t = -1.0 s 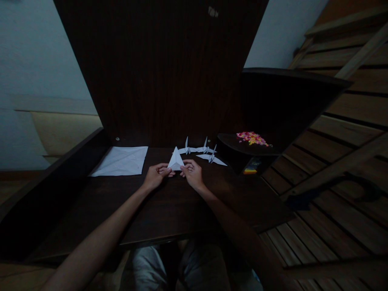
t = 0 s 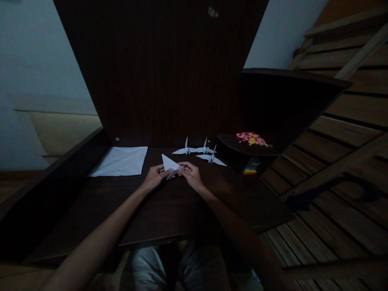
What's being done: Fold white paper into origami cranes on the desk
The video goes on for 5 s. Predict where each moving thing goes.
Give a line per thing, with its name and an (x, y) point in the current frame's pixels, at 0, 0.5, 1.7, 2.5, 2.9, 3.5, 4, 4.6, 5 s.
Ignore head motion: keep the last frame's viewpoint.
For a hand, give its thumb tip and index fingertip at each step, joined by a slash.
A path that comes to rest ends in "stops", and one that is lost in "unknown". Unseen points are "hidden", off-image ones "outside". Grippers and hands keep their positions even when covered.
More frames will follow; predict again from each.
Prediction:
partly folded white origami paper: (170, 165) (170, 169) (171, 171) (173, 175) (171, 169) (172, 167) (177, 170) (173, 164) (172, 162)
left hand: (174, 170)/(174, 169) (172, 167)/(171, 168) (170, 169)/(170, 170) (168, 162)/(170, 169) (163, 159)/(165, 167) (168, 164)/(167, 165) (176, 177)/(176, 174) (172, 170)/(171, 169) (170, 167)/(168, 165)
right hand: (178, 169)/(178, 165) (178, 174)/(178, 165) (179, 169)/(178, 166) (181, 169)/(181, 161) (178, 170)/(179, 165) (176, 170)/(179, 169) (183, 165)/(184, 165) (183, 166)/(184, 166) (182, 166)/(189, 166)

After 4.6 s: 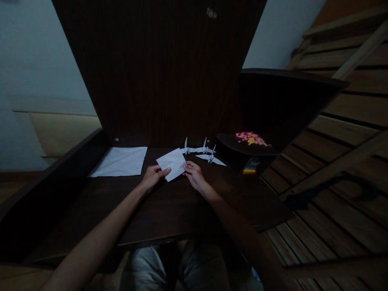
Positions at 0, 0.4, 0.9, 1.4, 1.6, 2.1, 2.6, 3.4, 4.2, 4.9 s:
partly folded white origami paper: (172, 164) (171, 163) (176, 165) (179, 165) (178, 165) (175, 169) (174, 172) (171, 169) (172, 177) (172, 177)
left hand: (172, 170)/(171, 169) (170, 167)/(168, 165) (171, 174)/(176, 167) (176, 176)/(177, 167) (173, 173)/(174, 165) (167, 165)/(161, 156) (171, 169)/(168, 166) (167, 165)/(163, 158) (165, 186)/(166, 176) (164, 180)/(165, 178)
right hand: (182, 166)/(184, 166) (181, 166)/(188, 166) (176, 175)/(176, 167) (183, 163)/(180, 164) (183, 164)/(181, 165) (182, 166)/(180, 168) (182, 166)/(181, 168) (181, 167)/(183, 162) (179, 181)/(176, 174) (179, 183)/(177, 173)

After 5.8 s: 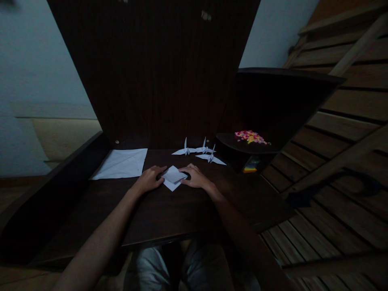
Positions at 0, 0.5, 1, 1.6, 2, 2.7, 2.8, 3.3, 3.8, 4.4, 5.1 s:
left hand: (162, 178)/(168, 167) (163, 176)/(167, 166) (164, 173)/(167, 166) (165, 171)/(165, 168) (165, 171)/(164, 165) (165, 171)/(163, 165) (165, 171)/(163, 166) (168, 171)/(165, 171) (166, 171)/(168, 173) (170, 176)/(171, 172) (175, 182)/(176, 172)
right hand: (181, 182)/(177, 171) (182, 177)/(177, 171) (181, 172)/(177, 171) (181, 170)/(179, 168) (181, 167)/(180, 165) (180, 169)/(177, 167) (179, 170)/(175, 170) (175, 173)/(174, 170) stops

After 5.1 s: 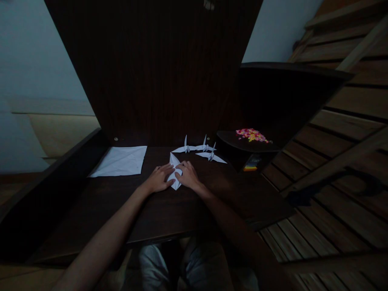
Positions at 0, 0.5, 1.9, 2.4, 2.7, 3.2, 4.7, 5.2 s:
right hand: (177, 173)/(175, 169) (183, 169)/(178, 160) (186, 168)/(181, 165) (184, 170)/(178, 168) (183, 170)/(178, 166) (184, 170)/(178, 166) (178, 174)/(174, 172) (177, 173)/(173, 172)

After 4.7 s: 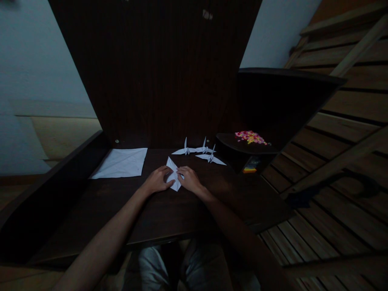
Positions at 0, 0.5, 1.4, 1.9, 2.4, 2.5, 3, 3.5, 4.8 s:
partly folded white origami paper: (174, 175) (173, 175) (172, 178) (174, 176) (174, 174) (174, 174) (174, 172) (153, 172) (153, 173)
left hand: (174, 181)/(174, 173) (175, 183)/(174, 175) (164, 180)/(178, 176) (162, 180)/(176, 176) (163, 180)/(175, 176) (164, 179)/(174, 177) (173, 178)/(172, 173) stops
right hand: (178, 176)/(174, 174) (177, 175)/(173, 174) (173, 178)/(170, 170) (176, 175)/(175, 167) (183, 171)/(182, 162) (185, 170)/(184, 161) (183, 170)/(184, 161) (178, 173)/(179, 167) (177, 175)/(178, 168)

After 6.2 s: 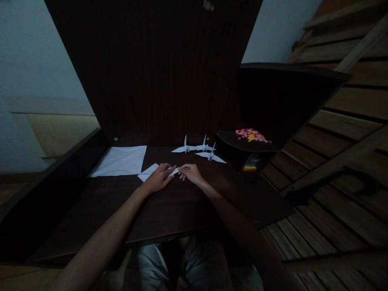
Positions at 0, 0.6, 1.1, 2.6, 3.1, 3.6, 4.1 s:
partly folded white origami paper: (152, 171) (152, 171) (152, 171) (163, 174) (167, 174) (167, 177) (171, 175)
left hand: (174, 176)/(178, 167) (174, 177)/(177, 167) (172, 175)/(175, 168) (159, 177)/(174, 172) (166, 170)/(164, 161) (163, 168)/(168, 161) (171, 176)/(172, 167)
right hand: (177, 169)/(179, 172) (178, 168)/(179, 172) (180, 166)/(180, 173) (180, 176)/(178, 176) (183, 172)/(182, 173) (168, 181)/(166, 169) (171, 177)/(171, 166)

